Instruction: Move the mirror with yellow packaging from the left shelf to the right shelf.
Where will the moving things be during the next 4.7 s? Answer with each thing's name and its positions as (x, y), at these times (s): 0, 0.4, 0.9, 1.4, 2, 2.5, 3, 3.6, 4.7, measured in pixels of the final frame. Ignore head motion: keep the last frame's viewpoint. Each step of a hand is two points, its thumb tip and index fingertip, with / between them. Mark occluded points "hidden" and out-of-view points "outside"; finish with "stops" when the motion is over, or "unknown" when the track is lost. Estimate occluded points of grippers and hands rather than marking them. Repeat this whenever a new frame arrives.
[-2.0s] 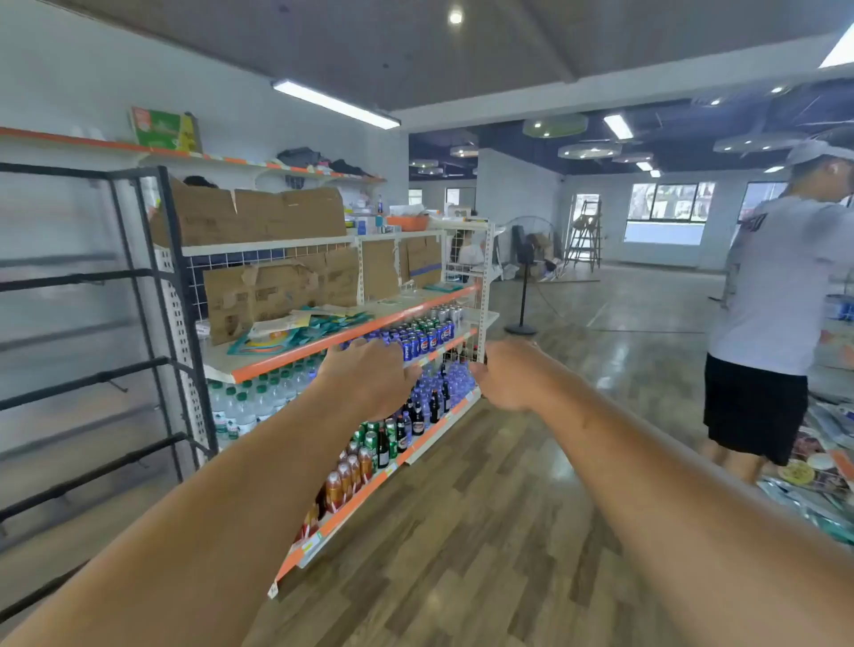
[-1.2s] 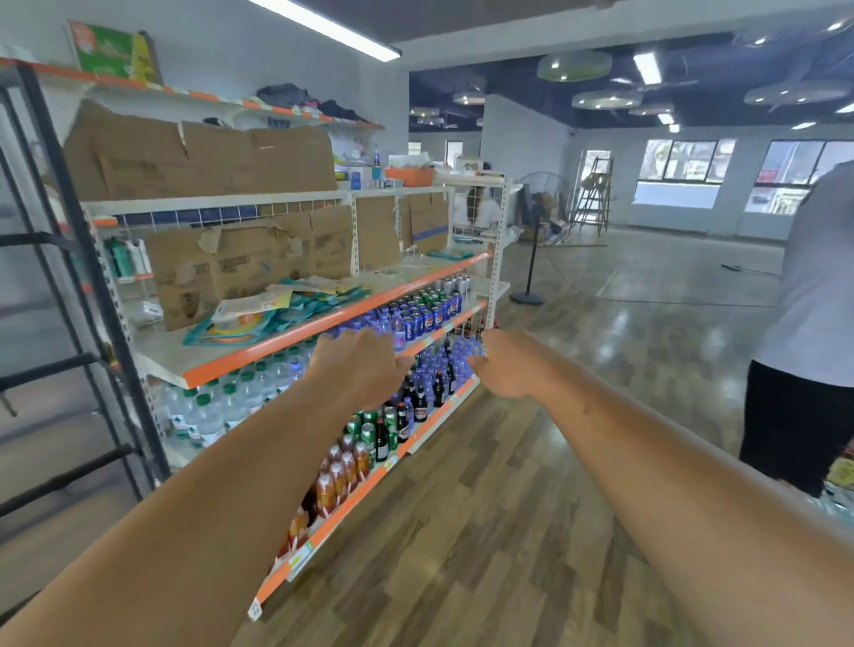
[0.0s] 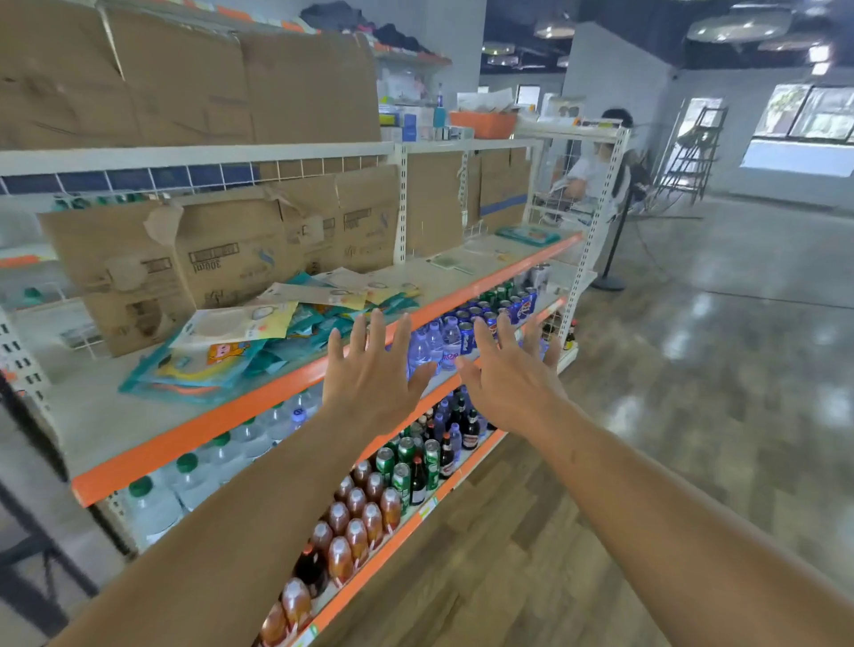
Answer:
pink hand mirror in yellow packaging: (314, 295) (314, 295) (314, 295) (314, 295) (318, 304) (347, 289) (374, 295) (396, 274) (462, 259)
left hand: (431, 360)/(405, 310) (433, 314)/(404, 294) (373, 296)/(353, 292) (333, 300)/(319, 295) (326, 300)/(316, 297) (329, 279)/(317, 283) (350, 286)/(343, 294) (366, 262)/(366, 272) (439, 249)/(444, 253)
right hand: (462, 355)/(480, 315) (467, 307)/(476, 287) (418, 295)/(419, 289) (357, 282)/(359, 282) (336, 284)/(343, 290) (363, 276)/(359, 279) (396, 282)/(391, 288) (413, 266)/(421, 269) (471, 249)/(477, 258)

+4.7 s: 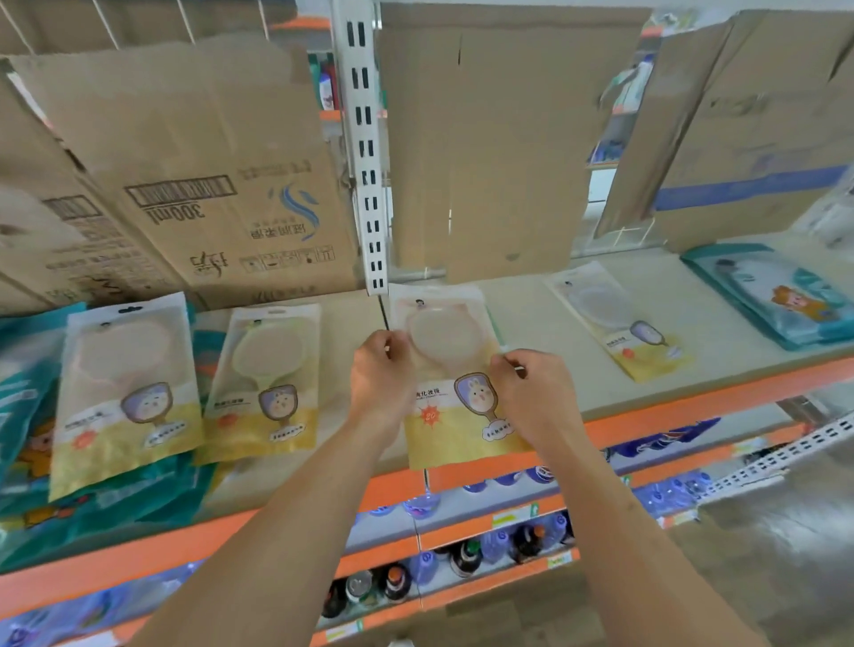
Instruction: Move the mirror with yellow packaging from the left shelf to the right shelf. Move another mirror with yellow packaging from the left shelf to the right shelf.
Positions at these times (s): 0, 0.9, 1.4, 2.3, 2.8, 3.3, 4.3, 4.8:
pink hand mirror in yellow packaging: (451, 375) (538, 313) (582, 302) (616, 329) (606, 330) (604, 334) (594, 314) (594, 314)
left hand: (396, 327)/(412, 338) (490, 275)/(496, 293) (548, 261)/(542, 269) (598, 316)/(578, 309) (594, 324)/(603, 332) (589, 328)/(605, 307) (595, 319)/(578, 302) (530, 342)/(515, 322)
right hand: (500, 352)/(500, 388) (577, 295)/(583, 321) (625, 284)/(621, 307) (664, 300)/(684, 320) (646, 305)/(652, 323) (652, 321)/(657, 329) (656, 284)/(648, 265) (580, 312)/(569, 288)

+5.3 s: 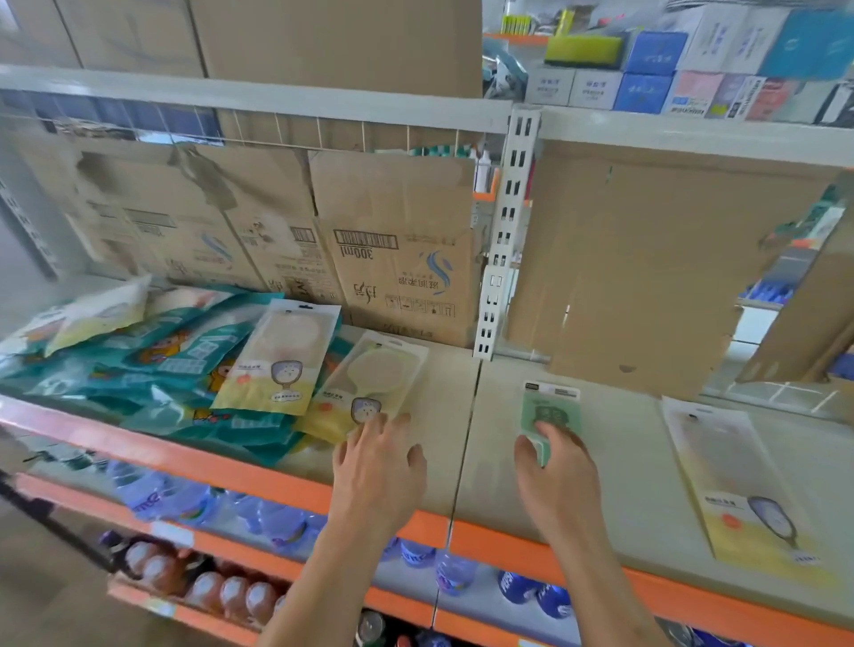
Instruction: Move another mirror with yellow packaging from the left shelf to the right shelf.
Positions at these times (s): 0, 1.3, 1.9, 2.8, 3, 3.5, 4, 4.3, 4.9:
pink hand mirror in yellow packaging: (280, 356) (300, 370) (319, 373) (437, 397) (464, 406) (507, 432) (559, 441) (626, 438) (682, 445)
left hand: (410, 439)/(406, 413) (256, 350)/(253, 336) (263, 332)/(269, 322) (391, 358)/(403, 342) (418, 369)/(426, 350) (461, 390)/(473, 373) (520, 395)/(527, 377) (598, 384)/(598, 367) (669, 397)/(657, 377)
right hand: (524, 435)/(537, 416) (306, 359)/(318, 358) (325, 352)/(315, 356) (470, 396)/(458, 393) (501, 403)/(491, 393) (552, 426)/(541, 414) (612, 441)/(592, 429) (684, 441)/(664, 433) (747, 452)/(721, 449)

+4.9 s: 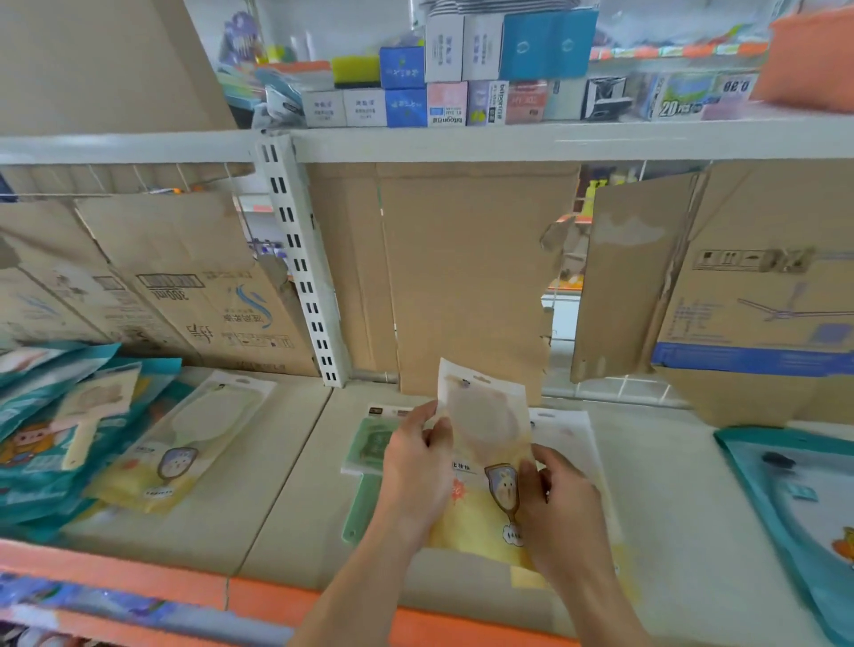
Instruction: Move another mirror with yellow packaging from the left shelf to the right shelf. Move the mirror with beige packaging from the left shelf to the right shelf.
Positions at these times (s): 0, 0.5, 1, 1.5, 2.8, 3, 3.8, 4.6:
pink hand mirror in yellow packaging: (482, 462) (536, 488) (558, 504) (556, 502) (555, 472) stops
left hand: (440, 415)/(441, 393) (494, 455)/(497, 427) (526, 477)/(521, 457) (520, 478)/(510, 490) (460, 453)/(468, 464) (407, 475)/(412, 460) (229, 470)/(239, 433) (155, 457)/(172, 452)
right hand: (528, 463)/(506, 463) (586, 482)/(570, 482) (608, 495)/(597, 502) (603, 492)/(589, 494) (561, 476)/(562, 449) (487, 466)/(494, 438) (313, 473)/(349, 441) (204, 456)/(242, 432)

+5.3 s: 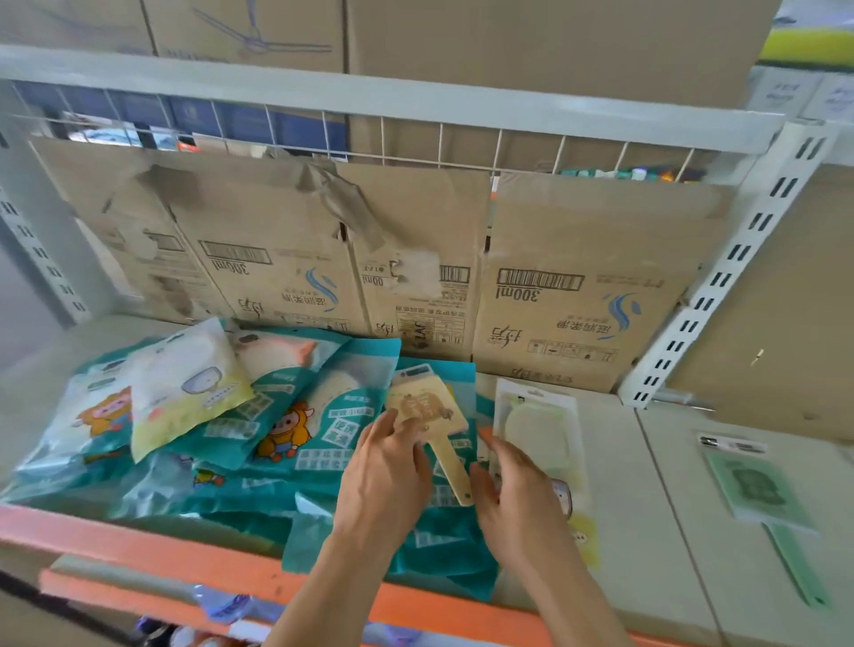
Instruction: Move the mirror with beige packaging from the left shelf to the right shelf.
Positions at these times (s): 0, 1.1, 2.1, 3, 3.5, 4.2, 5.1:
square hand mirror in beige packaging: (428, 415) (466, 434) (576, 455) (776, 514) (792, 502) (768, 498) (770, 491)
left hand: (412, 445)/(426, 432) (436, 442)/(448, 422) (543, 448)/(575, 429) (742, 532)/(773, 506) (772, 517)/(772, 493) (761, 507)/(752, 512) (746, 511)/(754, 518)
right hand: (471, 459)/(473, 426) (503, 452)/(492, 436) (617, 496)/(598, 463) (830, 550)/(815, 519) (849, 555)/(836, 515) (803, 529)/(793, 505) (805, 521)/(795, 502)

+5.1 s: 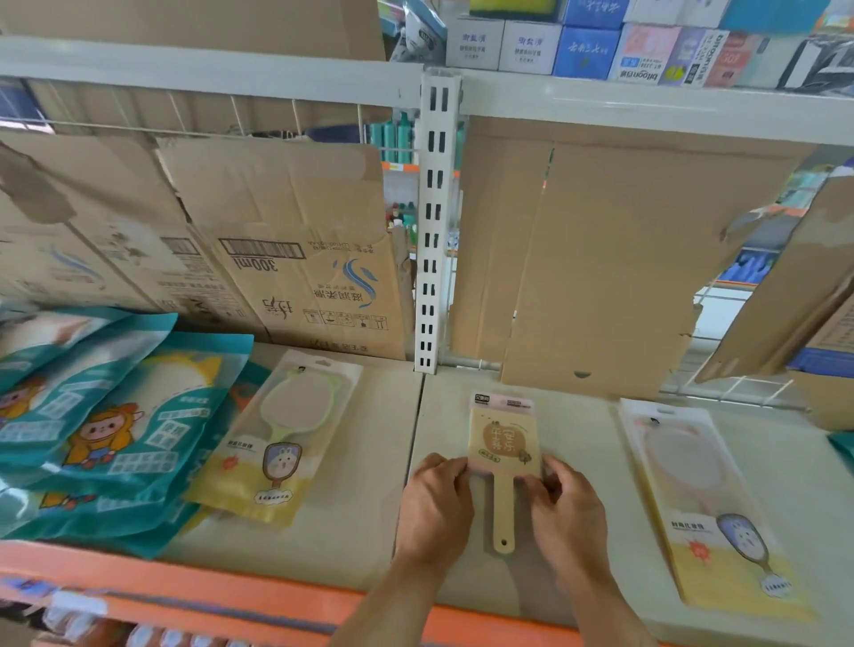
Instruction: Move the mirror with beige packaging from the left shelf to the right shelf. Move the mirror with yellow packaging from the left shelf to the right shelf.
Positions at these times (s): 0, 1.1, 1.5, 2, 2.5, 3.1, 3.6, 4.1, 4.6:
yellow hand mirror in yellow packaging: outside outside outside outside outside outside outside outside (77, 445)
left hand: (460, 465)/(474, 472) (91, 495)/(106, 455) outside outside outside outside outside outside (52, 374)/(83, 359)
right hand: (528, 473)/(532, 456) (121, 456)/(145, 422) outside outside outside outside outside outside (110, 410)/(100, 418)

